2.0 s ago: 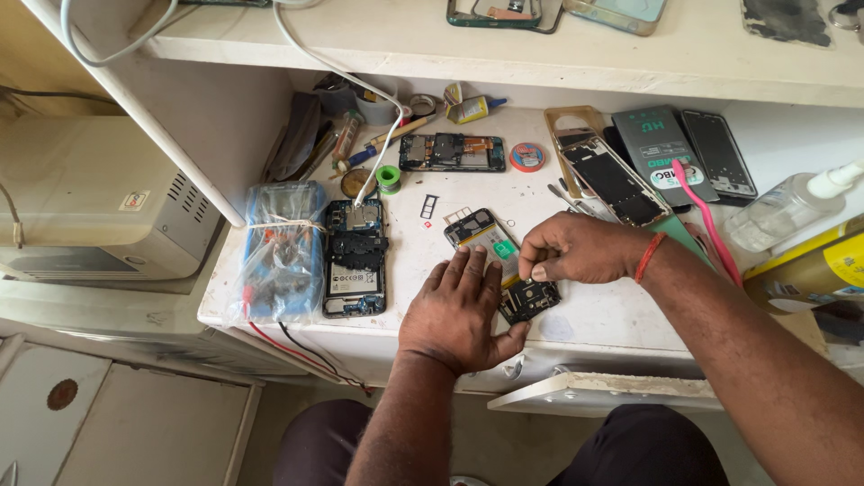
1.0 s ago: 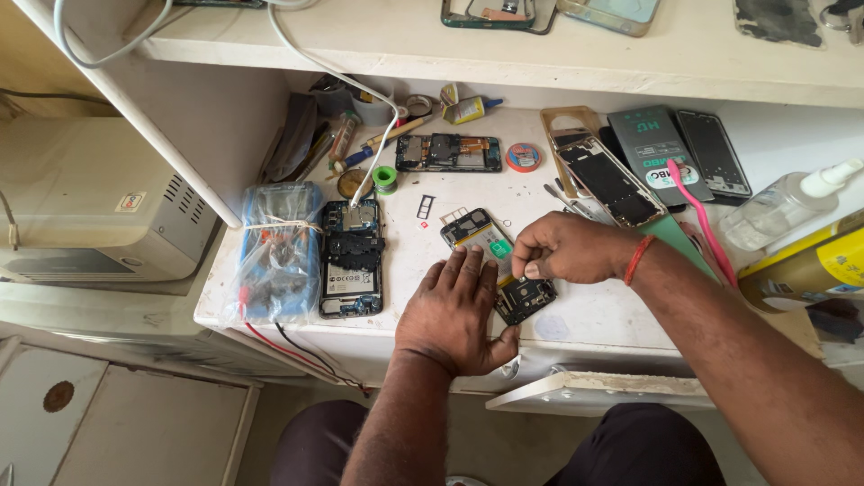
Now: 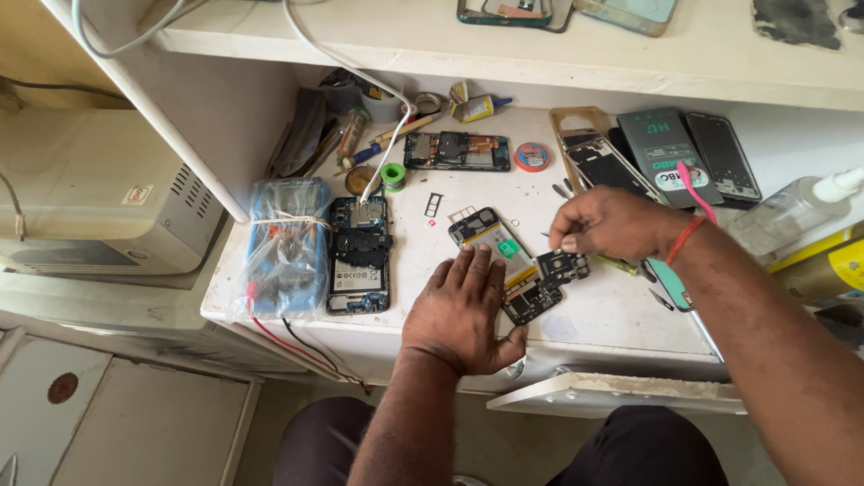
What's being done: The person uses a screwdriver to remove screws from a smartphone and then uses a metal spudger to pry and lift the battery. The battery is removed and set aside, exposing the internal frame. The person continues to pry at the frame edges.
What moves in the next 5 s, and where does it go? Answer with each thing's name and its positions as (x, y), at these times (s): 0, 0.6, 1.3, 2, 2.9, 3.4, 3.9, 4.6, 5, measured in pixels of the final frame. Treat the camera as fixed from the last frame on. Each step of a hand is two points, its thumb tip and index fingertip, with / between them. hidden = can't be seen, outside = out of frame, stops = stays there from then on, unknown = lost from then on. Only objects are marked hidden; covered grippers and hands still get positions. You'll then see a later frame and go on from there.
small black motherboard cover: (563, 266) (572, 226) (553, 227) (547, 232) stops
yellow-green screwdriver: (616, 265) (616, 265) (616, 265) (616, 265) (603, 255) (618, 249) (625, 248) stops
mint-green phone screen panel: (671, 281) (671, 281) (671, 281) (671, 281) (647, 240) (654, 231) (668, 250) stops
left hand: (517, 328)/(491, 260) (514, 313)/(489, 262) (516, 315)/(490, 261) (515, 314)/(491, 260) (511, 316)/(487, 263) (506, 316)/(487, 263) (496, 310)/(489, 259) stops
right hand: (566, 251)/(555, 250) (590, 218)/(576, 209) (565, 216)/(560, 212) (575, 210)/(569, 206) (605, 274)/(619, 291) (621, 255)/(637, 263) (535, 338)/(529, 321) (534, 342)/(524, 326) (517, 337)/(534, 299)

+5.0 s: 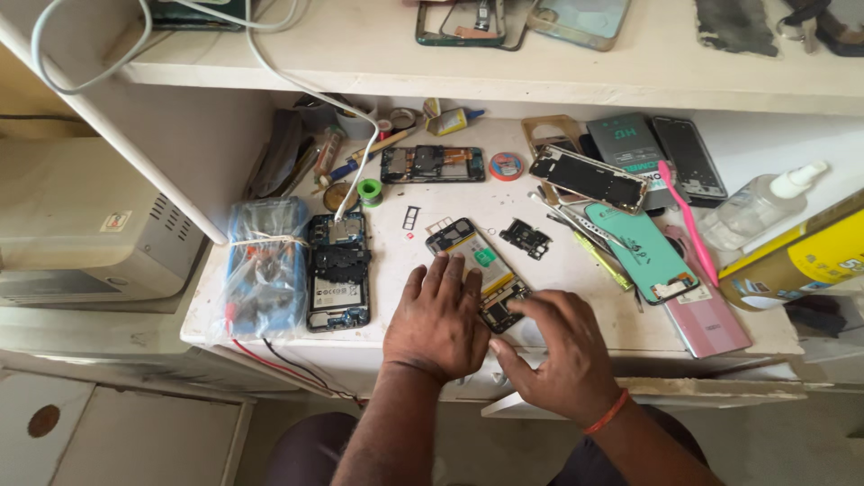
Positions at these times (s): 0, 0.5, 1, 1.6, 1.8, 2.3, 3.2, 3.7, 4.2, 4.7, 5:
opened smartphone: (481, 274) (485, 272) (511, 298) (510, 305) (512, 305) (511, 319) (506, 326) stops
yellow-edged battery with green sticker: (481, 265) (482, 264) (508, 297) (505, 306) (506, 308) (505, 321) stops
left hand: (479, 319)/(471, 269) (486, 322)/(471, 259) (485, 320)/(469, 263) (503, 340)/(468, 277) (515, 358)/(469, 281) (467, 324)/(476, 295) (495, 303)/(498, 296) (501, 298)/(510, 292) stops
right hand: (502, 344)/(516, 305) (501, 330)/(530, 275) (568, 324)/(553, 268) (579, 298)/(569, 286) (577, 294)/(566, 281) (572, 299)/(559, 281) stops

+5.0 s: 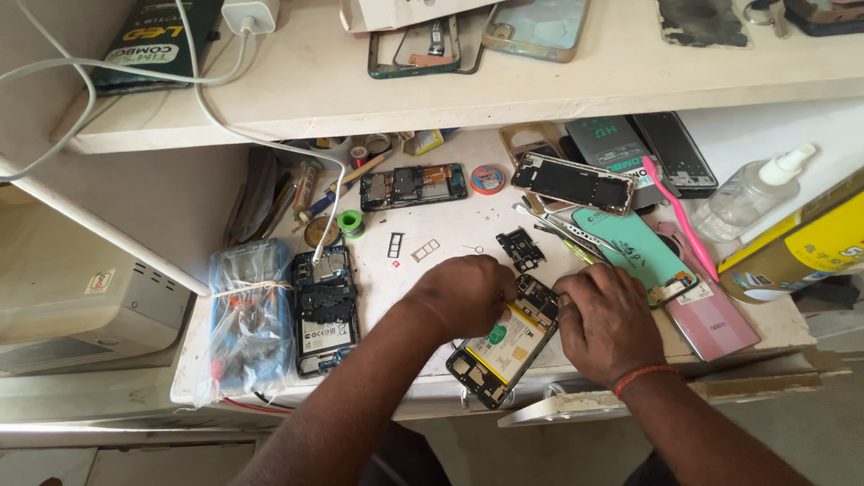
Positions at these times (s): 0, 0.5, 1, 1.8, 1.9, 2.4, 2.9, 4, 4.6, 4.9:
yellow-edged battery with green sticker: (506, 343) (505, 342) (504, 343) (504, 343) (503, 342) (502, 343) (502, 343) (516, 343) (498, 366) (505, 355)
left hand: (504, 318)/(506, 303) (500, 338)/(507, 301) (499, 340)/(503, 298) (501, 339)/(500, 300) (501, 339)/(500, 300) (498, 338)/(498, 295) (499, 338)/(504, 300) (523, 357)/(529, 326) (525, 357)/(534, 326) (493, 367)/(531, 328)

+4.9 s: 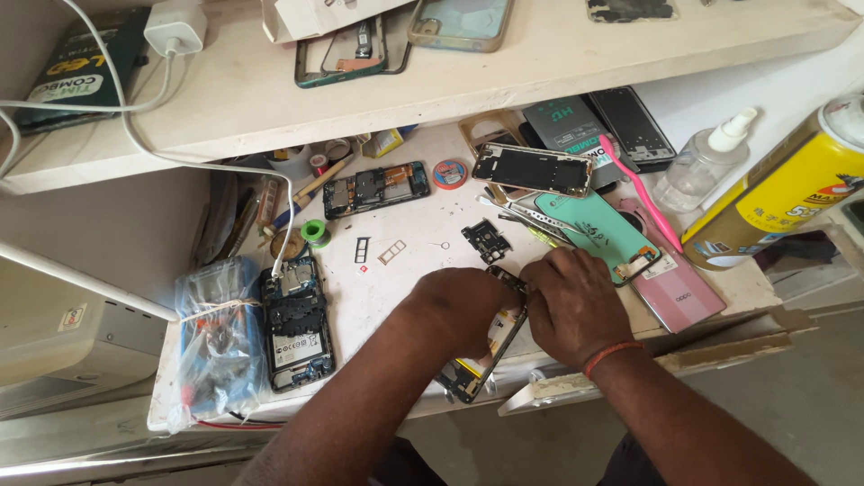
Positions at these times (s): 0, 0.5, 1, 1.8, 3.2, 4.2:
opened smartphone: (493, 343) (492, 342) (493, 341) (492, 346) (491, 341) (489, 313)
yellow-edged battery with green sticker: (487, 347) (488, 346) (489, 345) (481, 357) (488, 345) (485, 315)
left hand: (477, 360)/(512, 317) (477, 361)/(511, 314) (478, 357)/(508, 316) (479, 356)/(514, 302) (480, 361)/(507, 298) (486, 388)/(444, 303)

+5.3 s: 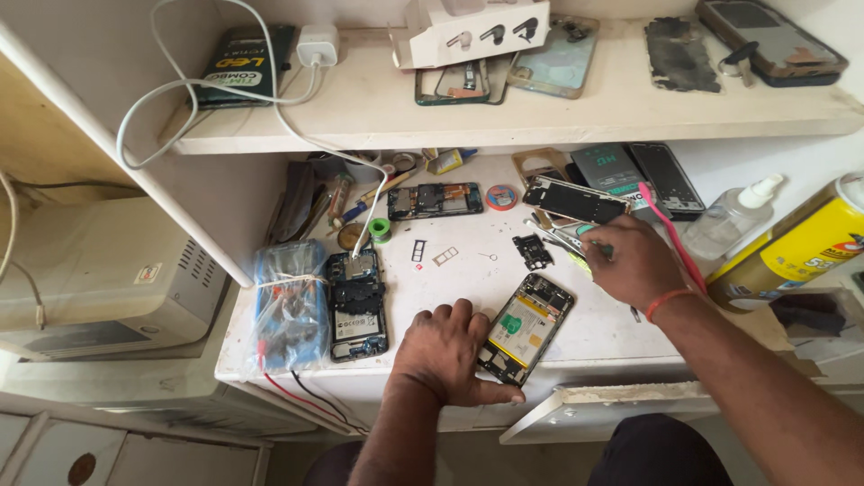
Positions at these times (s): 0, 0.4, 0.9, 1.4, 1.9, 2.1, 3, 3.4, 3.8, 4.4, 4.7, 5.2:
metal spudger: hidden (551, 236) (532, 222) (551, 180) (637, 198) (637, 222) (567, 318) (533, 386) (525, 389) (531, 398) (552, 398) (584, 385)
left hand: (518, 405)/(473, 324) (519, 403)/(473, 328) (519, 404)/(474, 332) (521, 403)/(476, 332) (518, 400)/(472, 331) (518, 401)/(472, 329) (517, 403)/(471, 329) (514, 397)/(471, 326) (513, 396)/(471, 329) (513, 397)/(472, 331) (516, 381)/(472, 332) (513, 383)/(473, 329)
right hand: (587, 248)/(585, 244) (570, 248)/(573, 242) (537, 229)/(534, 227) (568, 179)/(561, 179) (617, 209)/(629, 190) (609, 236)/(608, 231) (546, 336)/(542, 329) (547, 407)/(524, 390) (531, 433)/(519, 416) (546, 431)/(523, 405) (548, 416)/(542, 398) (559, 382)/(552, 373)

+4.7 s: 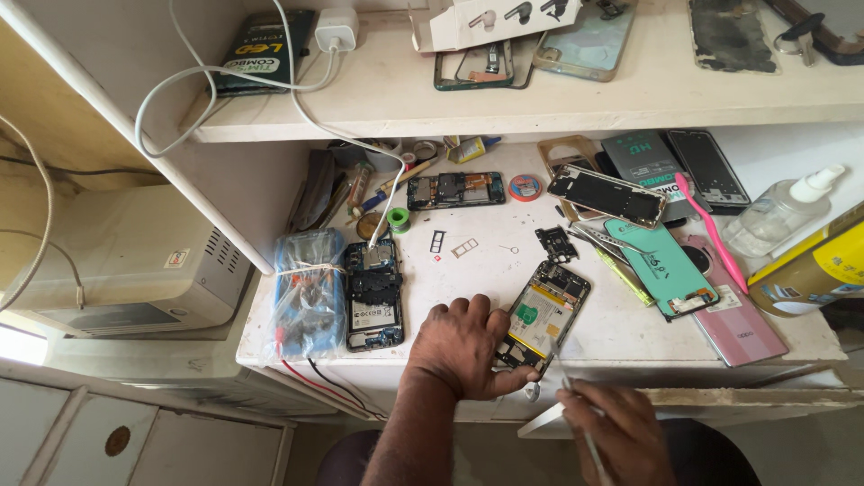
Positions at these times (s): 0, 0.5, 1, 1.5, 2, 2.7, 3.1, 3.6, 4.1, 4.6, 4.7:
yellow-edged battery with green sticker: (540, 320) (540, 320) (540, 320) (540, 320) (540, 320) (547, 309) (546, 308) (542, 308) (579, 311) (675, 265) (671, 259)
metal spudger: (572, 397) (606, 385) (552, 391) (556, 401) (553, 394) (587, 366) (603, 369) (612, 326) (679, 344) (772, 287) (763, 279)
left hand: (535, 377)/(491, 326) (531, 379)/(492, 322) (530, 363)/(494, 317) (515, 348)/(488, 325) (509, 352)/(496, 327) (511, 354)/(509, 332) (512, 348)/(496, 324) (511, 348)/(495, 320) (513, 350)/(493, 325) (512, 347)/(495, 320) (516, 352)/(515, 314)
right hand: (568, 415)/(562, 396) (580, 381)/(573, 371) (578, 433)/(542, 390) (575, 426)/(548, 391) (565, 432)/(543, 387) (596, 387)/(560, 350) (569, 358)/(560, 335) (550, 307)/(560, 306) (599, 307)/(615, 304) (695, 258)/(713, 257) (690, 251)/(707, 251)

